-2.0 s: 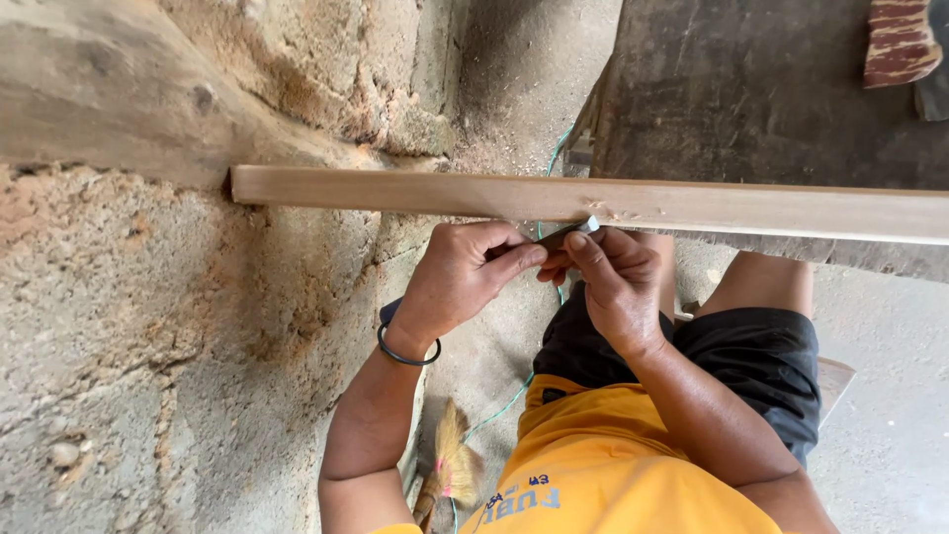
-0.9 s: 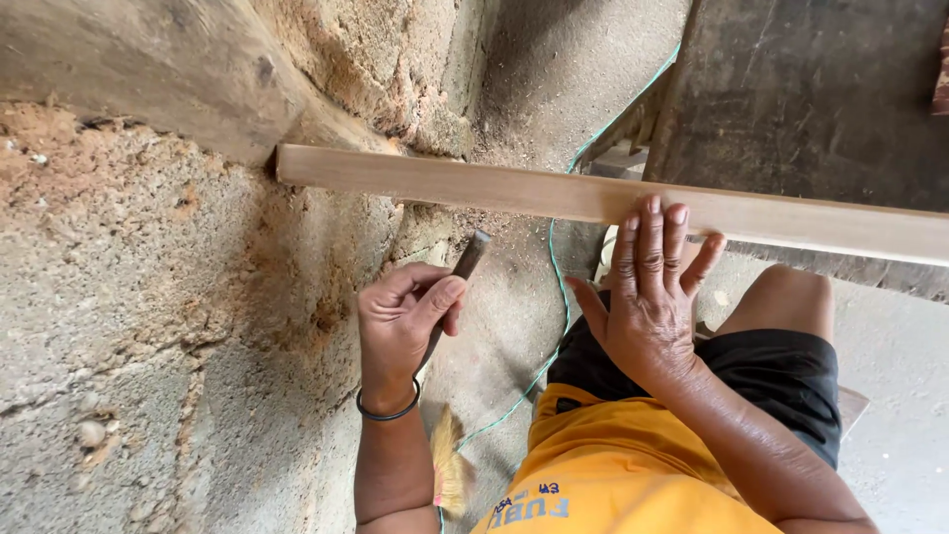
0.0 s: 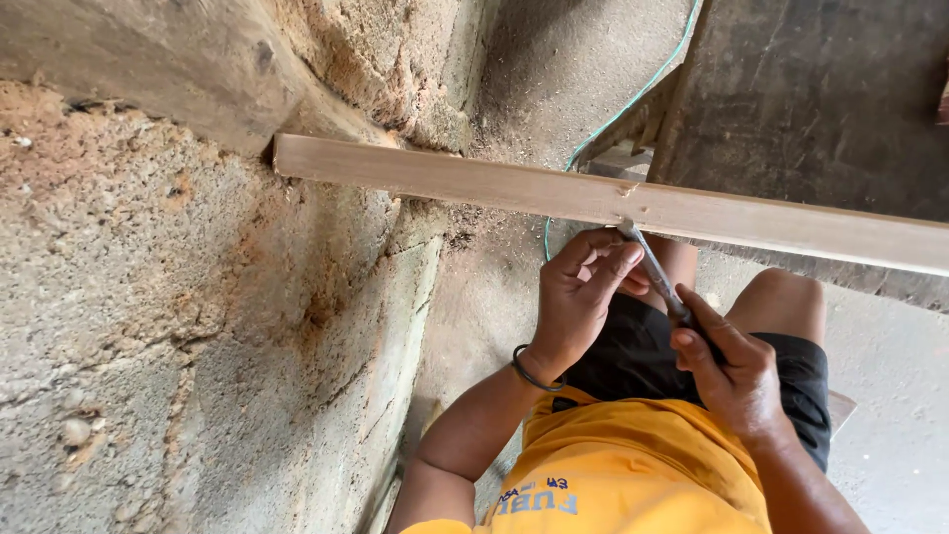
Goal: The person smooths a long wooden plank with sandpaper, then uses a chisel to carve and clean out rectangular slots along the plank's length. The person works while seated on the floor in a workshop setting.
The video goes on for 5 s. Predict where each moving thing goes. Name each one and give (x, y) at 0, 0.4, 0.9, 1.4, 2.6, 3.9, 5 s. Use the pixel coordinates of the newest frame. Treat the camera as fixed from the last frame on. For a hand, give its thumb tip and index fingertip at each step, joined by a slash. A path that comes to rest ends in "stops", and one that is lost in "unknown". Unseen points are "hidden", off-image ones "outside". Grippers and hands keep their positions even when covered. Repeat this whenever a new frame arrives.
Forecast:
metal chisel with dark handle: (675, 304) (688, 306) (542, 291) (499, 261) (503, 251) (531, 250) (580, 267)
left hand: (634, 254)/(631, 247) (631, 244)/(628, 246) (575, 284)/(575, 271) (499, 263)/(501, 263) (514, 245)/(516, 253) (540, 249)/(540, 255) (590, 263)/(587, 271)
right hand: (681, 337)/(685, 293) (703, 342)/(703, 292) (590, 289)/(575, 277) (561, 239)/(561, 254) (588, 237)/(574, 249) (610, 236)/(591, 248) (668, 265)/(645, 269)

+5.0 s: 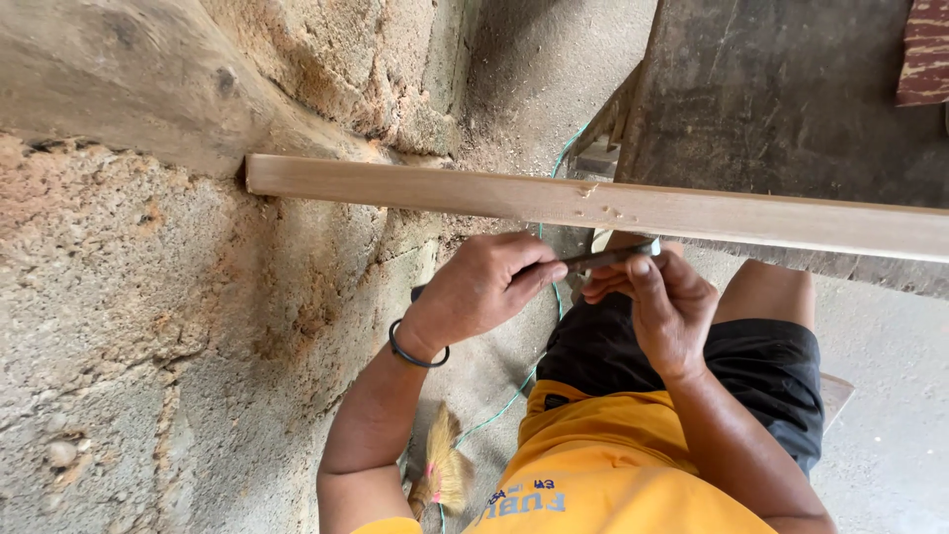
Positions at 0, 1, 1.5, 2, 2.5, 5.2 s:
long wooden plank: (638, 208) (638, 208) (638, 208) (638, 208) (638, 208) (683, 201)
metal chisel with dark handle: (549, 268) (320, 298) (299, 306) (300, 325) (320, 300) (437, 271)
left hand: (555, 266)/(553, 274) (320, 294)/(329, 300) (300, 312)/(310, 303) (301, 335)/(309, 321) (322, 313)/(328, 300) (460, 277)/(443, 238)
right hand: (636, 262)/(616, 266) (529, 275)/(555, 223) (529, 289)/(523, 269) (415, 228)/(370, 177) (473, 203)/(384, 197) (921, 257)/(891, 228)

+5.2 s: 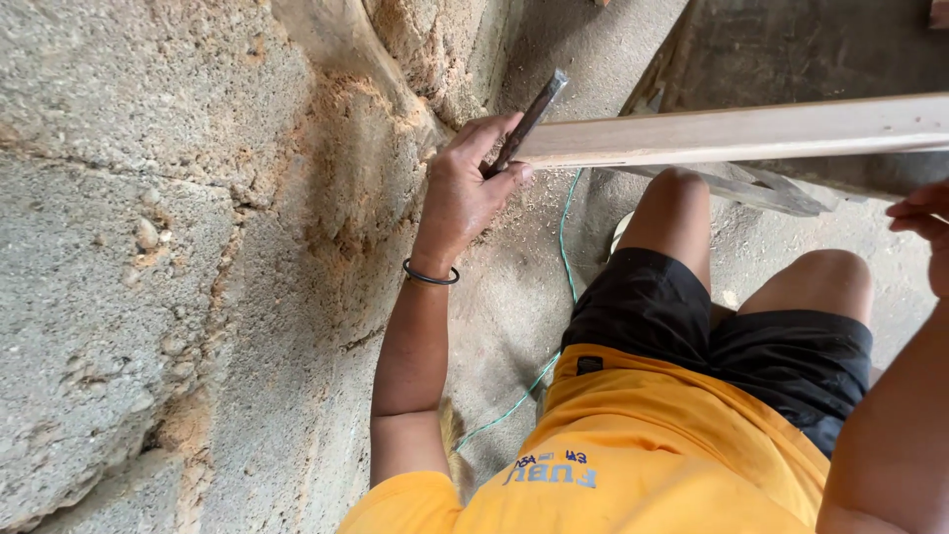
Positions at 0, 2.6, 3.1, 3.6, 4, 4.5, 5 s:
long wooden plank: (727, 133) outside (857, 25) (762, 21) (746, 22) (749, 28) (749, 34)
metal chisel with dark handle: (504, 154) (908, 279) (746, 32) (650, 10) (645, 12) (646, 4) (649, 4)
left hand: (523, 167)/(517, 116) (921, 279)/outside (768, 66)/outside (697, 33)/outside (696, 32)/outside (700, 30)/outside (701, 26)/outside
right hand: outside/(920, 190) outside (948, 85)/outside (835, 70)/outside (824, 81)/(745, 17) (810, 89)/(767, 63) (809, 92)/(777, 73)

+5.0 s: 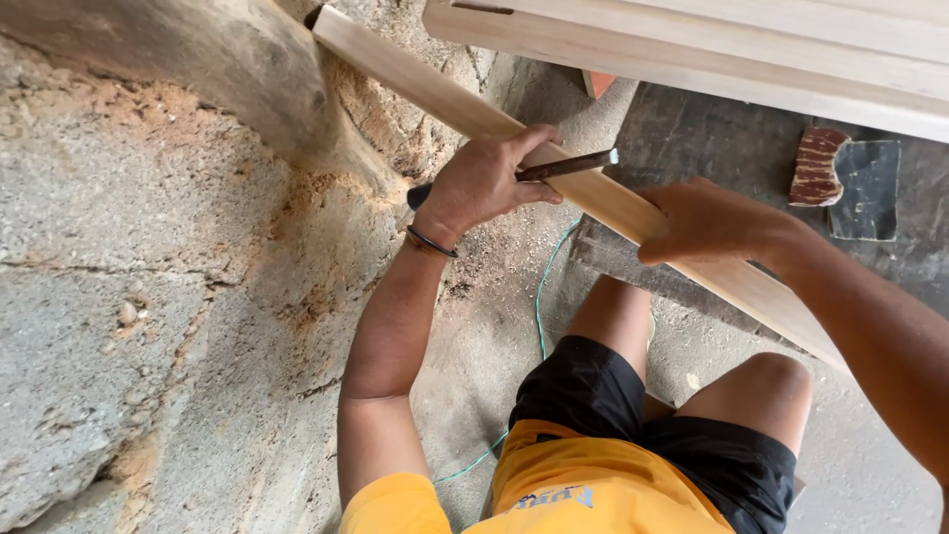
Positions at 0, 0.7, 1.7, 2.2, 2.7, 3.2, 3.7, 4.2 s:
long wooden plank: (608, 202) (714, 280) (764, 306) (759, 261) (796, 290) (875, 355) (861, 360) (861, 360)
metal chisel with dark handle: (523, 175) (590, 201) (743, 299) (766, 292) (775, 290) outside outside outside
left hand: (560, 198)/(555, 135) (614, 223)/(619, 158) (773, 319)/(769, 263) (788, 308)/(801, 261) (794, 310)/(817, 250) outside outside outside
right hand: (644, 256)/(633, 232) outside outside unknown

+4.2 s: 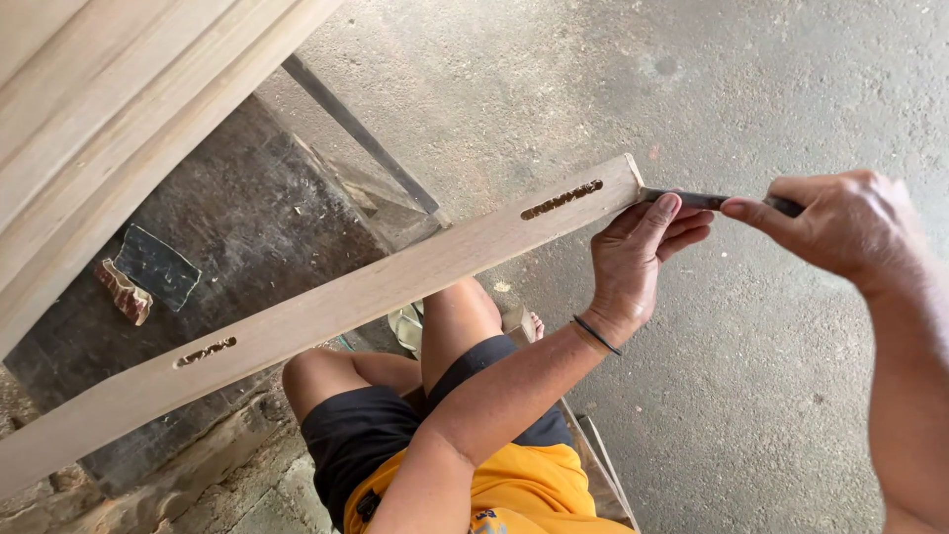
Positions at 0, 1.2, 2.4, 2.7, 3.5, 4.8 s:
metal chisel with dark handle: (719, 203) (711, 186) (710, 195) (720, 191) (730, 186) (701, 191)
left hand: (672, 201)/(681, 203) (652, 199)/(667, 201) (653, 212)/(669, 211) (662, 206)/(676, 207) (668, 198)/(678, 200) (643, 208)/(655, 207)
right hand: (731, 211)/(795, 235) (709, 193)/(788, 203) (699, 195)/(761, 192) (710, 193)/(775, 193) (728, 194)/(800, 201) (700, 200)/(772, 198)

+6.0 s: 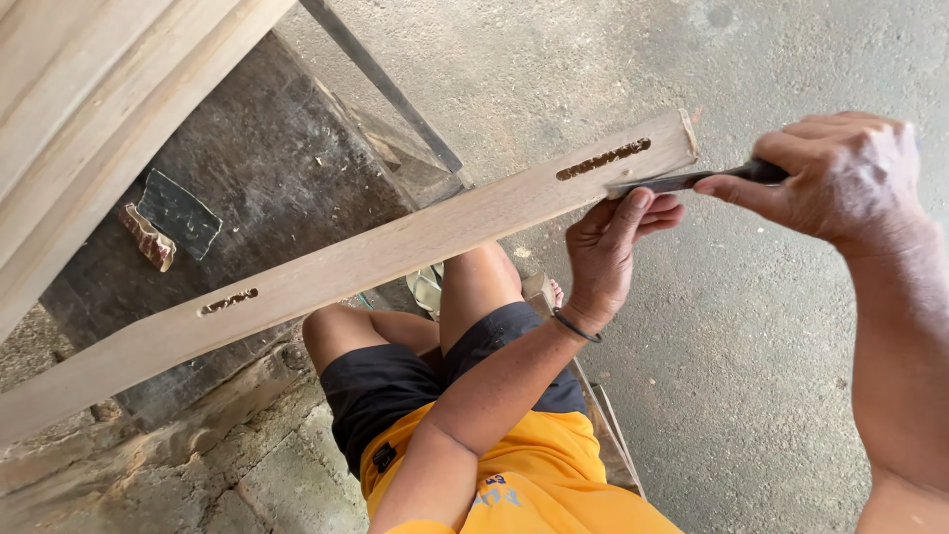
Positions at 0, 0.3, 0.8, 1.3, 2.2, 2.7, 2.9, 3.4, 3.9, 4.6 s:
metal chisel with dark handle: (712, 178) (701, 182) (701, 181) (695, 185) (682, 197) (698, 187) (703, 186) (697, 188) (711, 186) (723, 180)
left hand: (643, 196)/(662, 198) (633, 199)/(652, 201) (636, 199)/(653, 198) (630, 202)/(647, 206) (596, 219)/(612, 223) (631, 203)/(647, 205) (638, 200)/(654, 205) (631, 201)/(650, 207) (646, 204)/(663, 203) (657, 197)/(673, 198)
right hand: (697, 176)/(775, 175) (690, 182)/(763, 179) (691, 181)/(770, 185) (686, 187)/(766, 189) (649, 200)/(722, 195) (693, 191)/(779, 195) (696, 188)/(787, 195) (691, 192)/(782, 202) (696, 191)/(763, 186) (706, 184)/(774, 182)

